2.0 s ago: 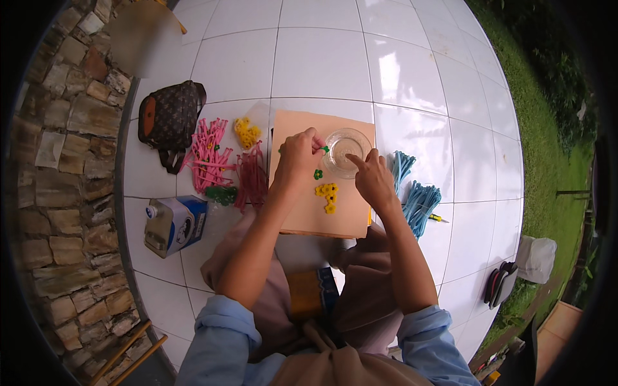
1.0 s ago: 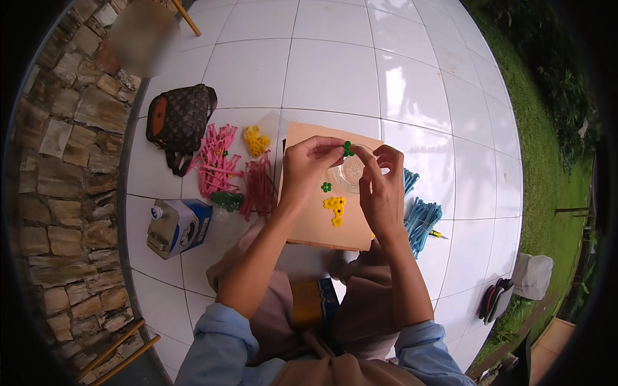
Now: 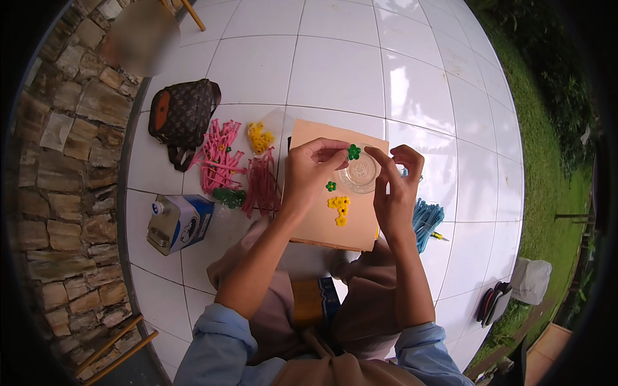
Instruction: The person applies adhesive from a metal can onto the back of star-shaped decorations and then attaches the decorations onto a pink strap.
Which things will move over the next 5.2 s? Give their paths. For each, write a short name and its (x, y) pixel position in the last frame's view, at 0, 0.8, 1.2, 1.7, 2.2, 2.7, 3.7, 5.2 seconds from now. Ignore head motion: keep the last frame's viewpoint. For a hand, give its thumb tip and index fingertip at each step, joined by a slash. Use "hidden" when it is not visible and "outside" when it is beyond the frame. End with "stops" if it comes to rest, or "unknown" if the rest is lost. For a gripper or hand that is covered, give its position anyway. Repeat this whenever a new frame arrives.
green flower decoration: (353, 152) (315, 148) stops
green flower decoration: (331, 186) (331, 186) (331, 186) (332, 184) (333, 170) (362, 154) (359, 149) (313, 164)
left hand: (344, 151)/(347, 145) (311, 145)/(312, 141) (311, 135)/(308, 130) (330, 187)/(327, 177) (329, 170)/(325, 164) (351, 154)/(347, 157) (352, 154)/(349, 158) (335, 197)/(334, 187)
right hand: (388, 177)/(375, 148) (409, 163)/(427, 151) (389, 167)/(393, 147) (381, 183)/(369, 170) (375, 183)/(364, 169) (384, 190)/(377, 160) (381, 183)/(366, 153) (376, 185)/(378, 173)

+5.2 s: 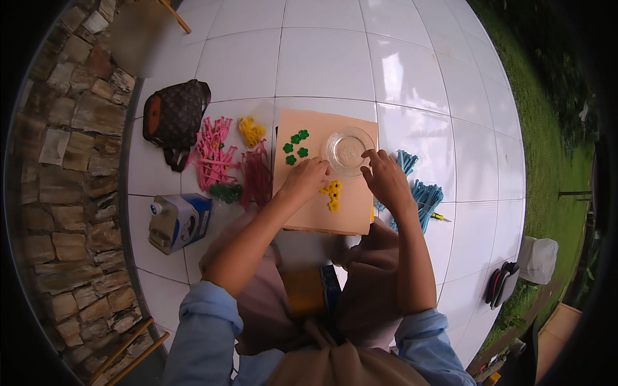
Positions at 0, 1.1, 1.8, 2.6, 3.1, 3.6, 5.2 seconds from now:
yellow flower decoration: (328, 184) (328, 143) (323, 127) (331, 124) (330, 124) (301, 153) hidden
yellow flower decoration: (323, 189) (323, 189) (323, 189) (323, 189) (323, 189) (323, 189) (333, 139)
left hand: (327, 183)/(325, 173) (329, 148)/(327, 140) (331, 131)/(341, 121) (324, 132)/(318, 121) (323, 132)/(317, 122) (294, 154)/(294, 147) (335, 140)/(330, 134)
right hand: (366, 168)/(368, 156) (371, 157)/(366, 138) (367, 147)/(364, 129) (355, 156)/(338, 126) (354, 154)/(337, 126) (376, 133)/(398, 109) (363, 178)/(353, 156)

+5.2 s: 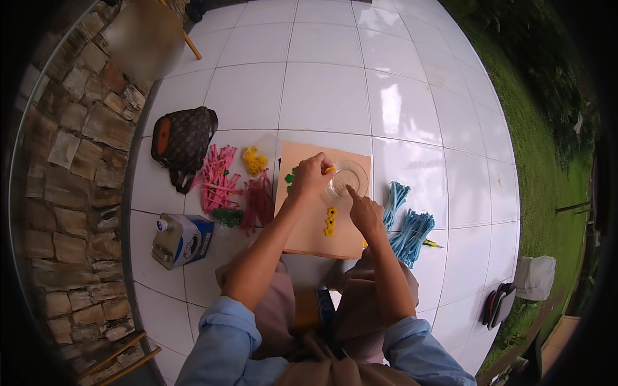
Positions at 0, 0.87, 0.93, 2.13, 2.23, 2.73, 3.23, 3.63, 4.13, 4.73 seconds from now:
yellow flower decoration: (330, 170) (340, 158) (340, 157) (338, 156) (338, 156) (308, 198) (307, 197) (305, 197) hidden hidden
yellow flower decoration: (331, 212) (331, 212) (331, 212) (331, 212) (331, 212) (331, 212) (331, 212) (330, 200) (328, 185) (333, 152)
left hand: (333, 170)/(328, 166) (337, 160)/(334, 155) (335, 159)/(334, 153) (330, 157)/(326, 150) (330, 157)/(326, 150) (306, 193)/(306, 190) (322, 197)/(318, 192) (339, 211)/(329, 205) (323, 183)/(318, 182) (328, 150)/(328, 156)
right hand: (358, 205)/(349, 185) (362, 175)/(360, 156) (360, 177)/(356, 157) (352, 180)/(343, 157) (352, 179)/(345, 156) (371, 170)/(373, 150) (357, 191)/(357, 187) (362, 191)/(357, 184) (361, 196)/(350, 185) (355, 180)/(351, 157)

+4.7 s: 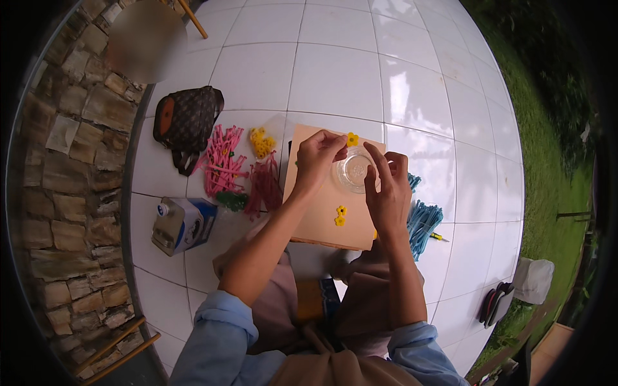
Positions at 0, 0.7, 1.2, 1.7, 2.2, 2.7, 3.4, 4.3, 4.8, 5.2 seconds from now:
yellow flower decoration: (351, 139) (356, 142) (355, 143) (347, 139) (349, 137) (352, 142) (358, 146) (329, 188) (309, 201) (310, 200)
yellow flower decoration: (341, 210) (341, 210) (341, 210) (341, 210) (341, 210) (341, 210) (341, 210) (341, 210) (341, 210) (341, 197)
left hand: (344, 136)/(344, 142) (348, 140)/(349, 144) (348, 141)/(350, 144) (338, 135)/(339, 140) (339, 133)/(339, 138) (343, 138)/(342, 143) (349, 144)/(346, 148) (328, 180)/(324, 177) (315, 190)/(312, 186) (342, 201)/(341, 200)
right hand: (372, 169)/(370, 146) (369, 172)/(360, 146) (367, 169)/(362, 147) (375, 181)/(368, 165) (366, 191)/(354, 173) (378, 170)/(379, 148) (370, 172)/(363, 148) (393, 156)/(394, 142) (355, 173)/(354, 161) (374, 182)/(368, 168)

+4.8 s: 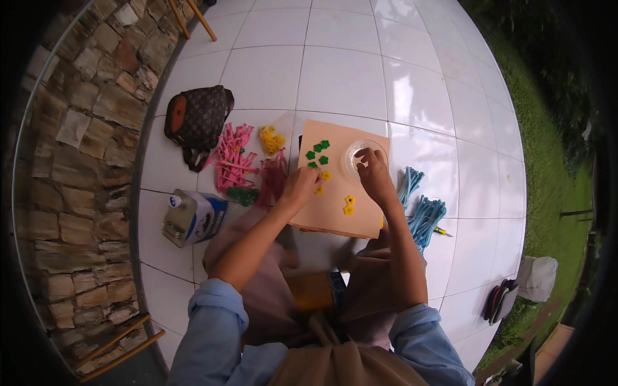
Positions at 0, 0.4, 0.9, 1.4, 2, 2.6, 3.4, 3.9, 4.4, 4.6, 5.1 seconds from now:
yellow flower decoration: (350, 200) (350, 186) (349, 167) (349, 146) (364, 129) (364, 130) (355, 159) (337, 183) stops
yellow flower decoration: (349, 209) (349, 209) (349, 209) (349, 209) (349, 209) (349, 209) (349, 209) (349, 209) (350, 211) (350, 211) (341, 159)
left hand: (323, 182)/(320, 179) (348, 193)/(348, 192) (355, 189)/(355, 188) (345, 147)/(343, 145) (358, 133)/(356, 129) (358, 134)/(357, 127) (348, 158)/(351, 152) (332, 178)/(333, 176) (349, 212)/(349, 205) (347, 214)/(346, 206) (337, 159)/(335, 156)
right hand: (361, 164)/(360, 153) (379, 173)/(373, 160) (373, 182)/(363, 166) (376, 177)/(366, 164) (374, 158)/(373, 131) (370, 159)/(368, 134) (394, 147)/(401, 132) (378, 160)/(385, 140) (383, 174)/(378, 162) (381, 176)/(373, 160) (376, 179)/(365, 164)

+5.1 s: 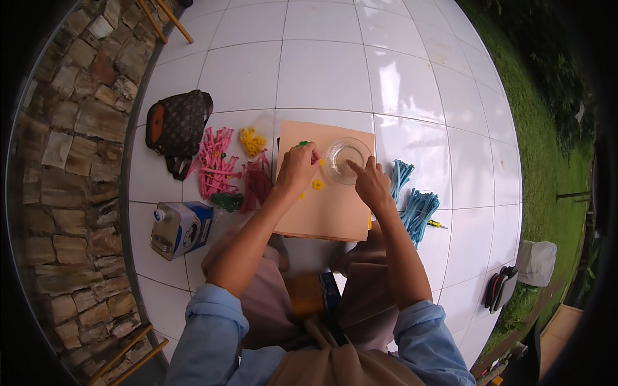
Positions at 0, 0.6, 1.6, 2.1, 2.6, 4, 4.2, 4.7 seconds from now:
yellow flower decoration: (321, 162) (327, 153) (334, 138) (334, 139) (334, 183) (329, 196) stops
left hand: (319, 160)/(316, 157) (322, 152)/(320, 146) (328, 140)/(323, 135) (328, 141)/(323, 136) (329, 178)/(330, 172) (231, 198)/(230, 196) (240, 189)/(238, 188) (254, 165)/(254, 163)
right hand: (362, 178)/(350, 162) (360, 175)/(352, 162) (345, 159)/(340, 138) (344, 157)/(342, 138) (372, 163)/(377, 150) (254, 223)/(254, 221) (253, 187)/(249, 187) (258, 165)/(266, 158)

